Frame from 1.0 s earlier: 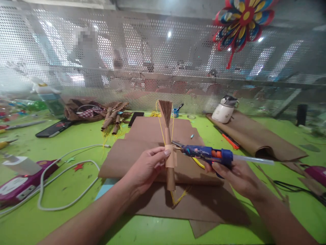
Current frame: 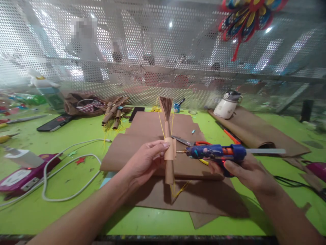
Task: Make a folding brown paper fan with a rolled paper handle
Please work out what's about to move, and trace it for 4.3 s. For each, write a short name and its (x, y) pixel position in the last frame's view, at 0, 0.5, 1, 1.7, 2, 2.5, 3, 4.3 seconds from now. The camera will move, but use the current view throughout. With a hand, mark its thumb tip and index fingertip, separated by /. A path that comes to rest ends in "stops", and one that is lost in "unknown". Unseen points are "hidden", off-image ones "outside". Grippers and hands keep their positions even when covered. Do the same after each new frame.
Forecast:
brown paper fan with rolled handle and yellow string: (169, 139) (168, 142) (170, 142) (170, 142) (168, 140) (162, 137) (158, 125) (154, 128)
blue hot glue gun: (216, 152) (216, 160) (215, 152) (216, 151) (215, 163) (203, 147) (208, 152) (208, 152)
right hand: (221, 162)/(218, 174) (219, 173)/(213, 173) (215, 163)/(209, 166) (217, 161)/(212, 168) (221, 176)/(213, 178) (207, 153)/(202, 148) (182, 162)/(178, 152) (179, 157)/(177, 172)

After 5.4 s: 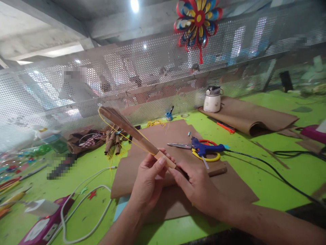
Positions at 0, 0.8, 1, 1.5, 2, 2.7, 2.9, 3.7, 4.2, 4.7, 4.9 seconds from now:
brown paper fan with rolled handle and yellow string: (149, 146) (157, 146) (157, 147) (157, 148) (157, 149) (157, 147) (156, 146) (157, 148) (155, 148) (155, 147) (156, 145)
left hand: (166, 159)/(164, 151) (167, 155)/(168, 153) (167, 155)/(168, 154) (167, 157)/(169, 156) (167, 157)/(168, 157) (166, 157)/(170, 154) (166, 158)/(169, 155) (172, 162)/(169, 161) (167, 159)/(165, 156) (164, 159)/(164, 151) (164, 160)/(167, 152)
right hand: (172, 172)/(171, 177) (172, 165)/(171, 181) (172, 166)/(169, 181) (170, 173)/(173, 185) (170, 170)/(171, 183) (170, 173)/(173, 182) (169, 175)/(174, 187) (170, 172)/(173, 186) (167, 178)/(167, 179) (172, 172)/(168, 184) (172, 173)/(171, 185)

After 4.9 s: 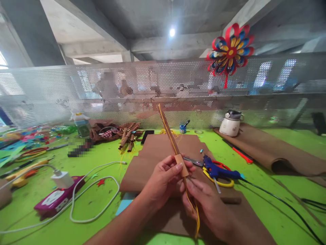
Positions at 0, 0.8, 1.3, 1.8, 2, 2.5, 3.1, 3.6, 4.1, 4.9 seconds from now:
right hand: (186, 180)/(183, 193) (187, 180)/(184, 194) (185, 183)/(183, 195) (188, 183)/(182, 180) (186, 182)/(181, 178) (184, 179)/(184, 191) (183, 184)/(177, 177) (186, 187)/(182, 172) stops

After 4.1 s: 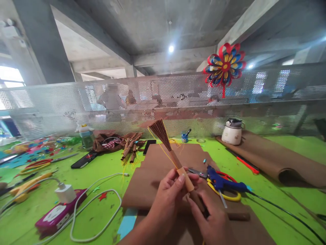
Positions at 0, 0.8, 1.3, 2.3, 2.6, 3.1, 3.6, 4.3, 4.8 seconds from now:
left hand: (184, 176)/(189, 171) (185, 177)/(189, 174) (185, 178)/(189, 176) (190, 180)/(187, 180) (191, 179)/(187, 179) (191, 178)/(190, 179) (188, 175)/(193, 171) (189, 177)/(192, 178) (189, 176)/(190, 178)
right hand: (190, 201)/(187, 188) (190, 201)/(187, 185) (187, 203)/(186, 186) (184, 206)/(178, 200) (185, 206)/(177, 199) (188, 201)/(182, 188) (190, 198)/(186, 195) (190, 198)/(182, 198) (191, 198)/(182, 185)

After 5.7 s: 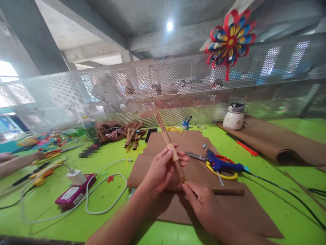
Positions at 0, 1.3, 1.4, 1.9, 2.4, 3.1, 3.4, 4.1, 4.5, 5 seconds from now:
brown paper fan with rolled handle and yellow string: (170, 145) (179, 146) (179, 145) (178, 145) (175, 139) (172, 141) (182, 139) (190, 135) (189, 132) (185, 134)
left hand: (174, 149)/(178, 146) (180, 157)/(187, 151) (181, 158)/(187, 152) (179, 157)/(186, 151) (176, 154)/(183, 146) (176, 151)/(176, 147) (185, 158)/(182, 151) (188, 162)/(190, 163) (183, 159)/(182, 151) (179, 155)/(180, 154)
right hand: (183, 185)/(181, 197) (186, 179)/(181, 180) (187, 178)/(184, 181) (191, 177)/(193, 184) (184, 199)/(183, 207) (189, 192)/(197, 204) (203, 141)/(201, 146) (212, 120)/(213, 126) (214, 128)/(218, 131) (197, 155)/(198, 160)

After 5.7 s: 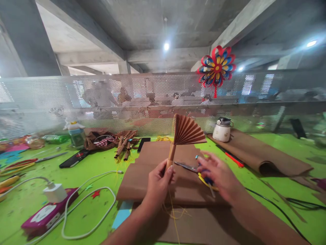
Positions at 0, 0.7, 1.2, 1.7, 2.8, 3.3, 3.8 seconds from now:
brown paper fan with rolled handle and yellow string: (180, 140) (188, 154) (189, 157) (190, 158) (193, 145) (186, 142) (188, 155)
left hand: (175, 167)/(175, 163) (173, 173)/(176, 161) (172, 174)/(177, 163) (175, 180)/(180, 165) (185, 174)/(185, 173) (181, 171)/(182, 167) (176, 174)/(180, 164)
right hand: (200, 158)/(201, 154) (209, 131)/(214, 136) (200, 154)/(203, 162) (180, 181)/(177, 182) (213, 141)/(211, 137) (218, 141)/(228, 133) (193, 145)/(197, 146)

